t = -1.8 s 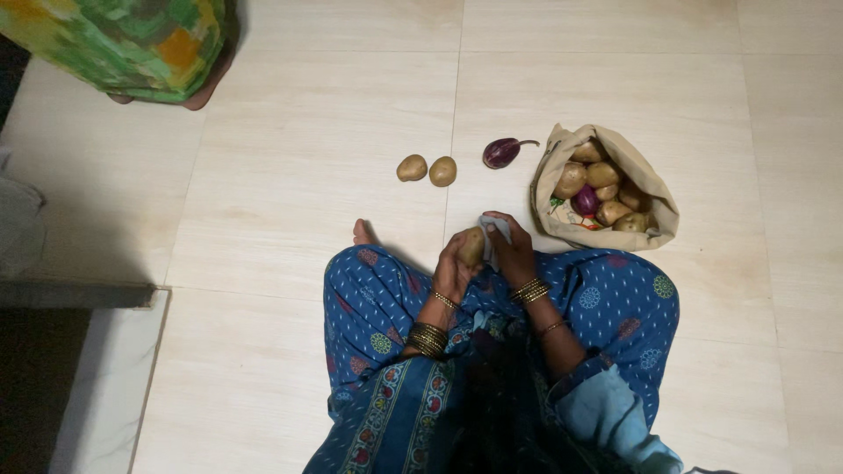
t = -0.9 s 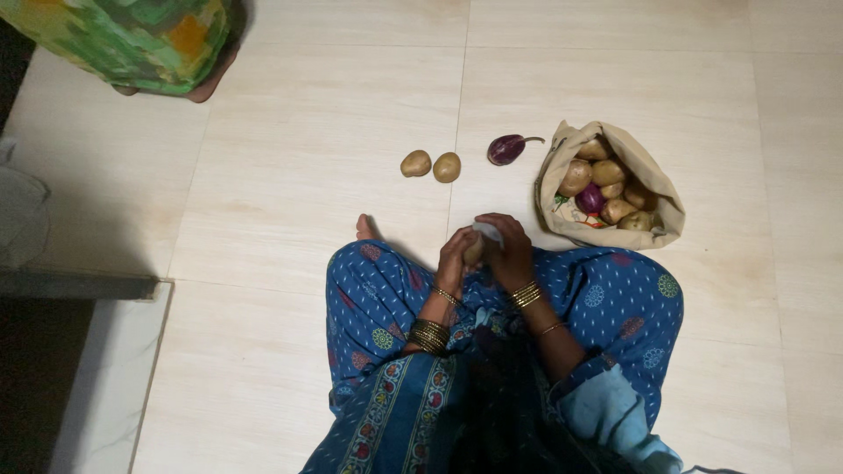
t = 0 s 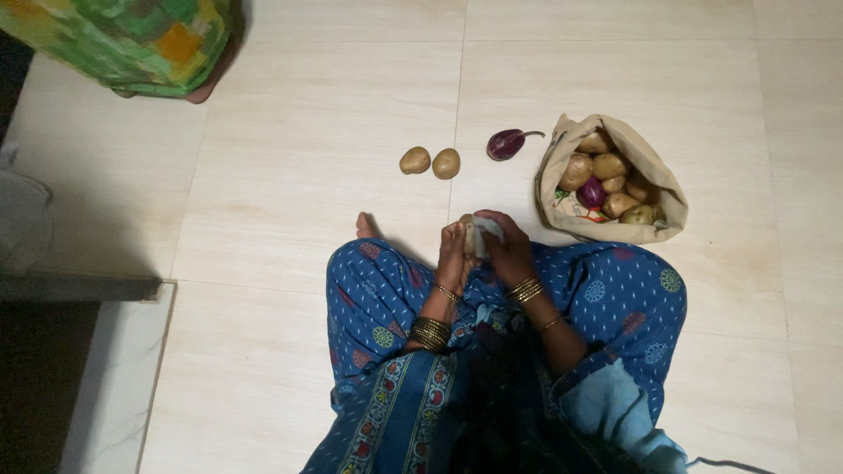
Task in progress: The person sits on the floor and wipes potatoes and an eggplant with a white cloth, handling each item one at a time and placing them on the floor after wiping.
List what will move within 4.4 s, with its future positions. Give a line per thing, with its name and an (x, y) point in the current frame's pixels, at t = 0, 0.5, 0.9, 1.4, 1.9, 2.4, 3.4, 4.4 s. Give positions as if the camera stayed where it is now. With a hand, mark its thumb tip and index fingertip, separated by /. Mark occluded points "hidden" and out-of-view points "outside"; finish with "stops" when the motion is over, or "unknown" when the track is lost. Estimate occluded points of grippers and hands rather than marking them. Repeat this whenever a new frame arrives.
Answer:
light brown potato: (470, 237) (457, 229) (480, 243) (481, 243) (476, 241) (477, 244) (454, 231) (475, 241)
small white cloth: (486, 232) (469, 238) (495, 225) (494, 224) (491, 227) (490, 228) (463, 244) (491, 225)
left hand: (459, 226)/(466, 225) (444, 219)/(459, 218) (475, 230)/(483, 229) (475, 232)/(483, 232) (473, 229)/(478, 221) (479, 234)/(478, 228) (440, 226)/(453, 222) (469, 230)/(475, 226)
right hand: (486, 227)/(482, 212) (476, 244)/(466, 219) (491, 223)/(488, 208) (490, 226)/(486, 212) (489, 230)/(483, 213) (487, 231)/(481, 214) (468, 253)/(455, 234) (485, 231)/(480, 211)

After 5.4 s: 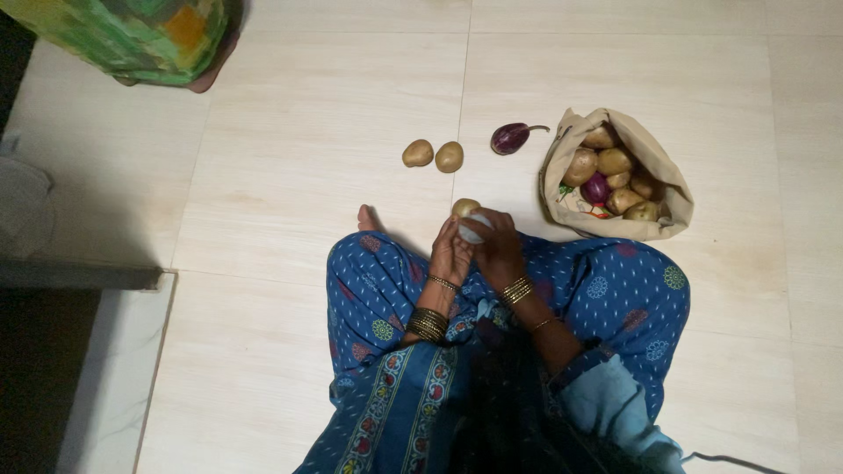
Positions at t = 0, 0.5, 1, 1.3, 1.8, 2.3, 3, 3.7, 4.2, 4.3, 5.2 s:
light brown potato: (465, 215) (472, 227) (467, 219) (475, 224) (460, 215) (473, 232) (485, 236) (480, 231) (479, 229) (481, 228) (455, 222)
small white cloth: (474, 229) (486, 221) (483, 226) (492, 222) (473, 231) (485, 226) (504, 217) (501, 217) (499, 218) (504, 216) (482, 234)
left hand: (455, 217)/(462, 208) (473, 228)/(471, 209) (458, 216)/(461, 212) (468, 222)/(472, 212) (450, 214)/(457, 213) (463, 216)/(474, 212) (481, 226)/(487, 221) (472, 223)/(480, 217) (472, 225)/(478, 220) (474, 222)/(479, 219) (456, 217)/(455, 210)
right hand: (477, 239)/(464, 217) (485, 226)/(480, 210) (482, 229)/(475, 211) (496, 229)/(483, 206) (478, 241)/(467, 216) (485, 226)/(479, 209) (496, 216)/(494, 200) (493, 217)/(491, 200) (492, 217)/(491, 202) (494, 213)/(494, 200) (477, 230)/(474, 214)

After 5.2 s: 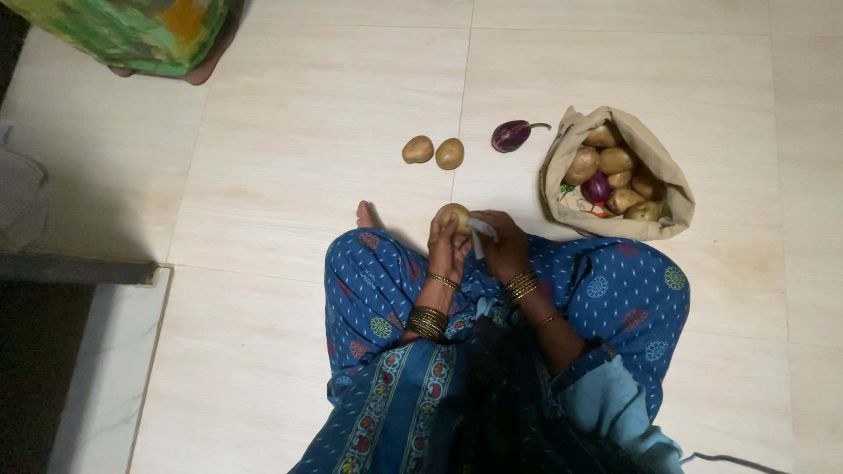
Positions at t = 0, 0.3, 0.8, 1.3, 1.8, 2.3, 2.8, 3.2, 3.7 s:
light brown potato: (454, 220) (476, 227) (464, 219) (478, 225) (471, 222) (477, 233) (470, 233) (473, 233) (458, 220)
small white cloth: (482, 232) (496, 216) (485, 225) (496, 218) (493, 221) (495, 218) (487, 221) (480, 224) (468, 232)
left hand: (455, 215)/(455, 207) (482, 235)/(471, 217) (461, 218)/(461, 212) (468, 218)/(482, 212) (462, 215)/(473, 212) (474, 222)/(481, 212) (461, 216)/(470, 212) (464, 219)/(474, 212) (445, 214)/(454, 207)
right hand: (477, 228)/(474, 212) (493, 223)/(489, 202) (482, 226)/(479, 210) (493, 218)/(490, 202) (488, 219)/(485, 205) (491, 217)/(489, 203) (486, 226)/(480, 204) (491, 235)/(477, 212) (475, 237)/(467, 221)

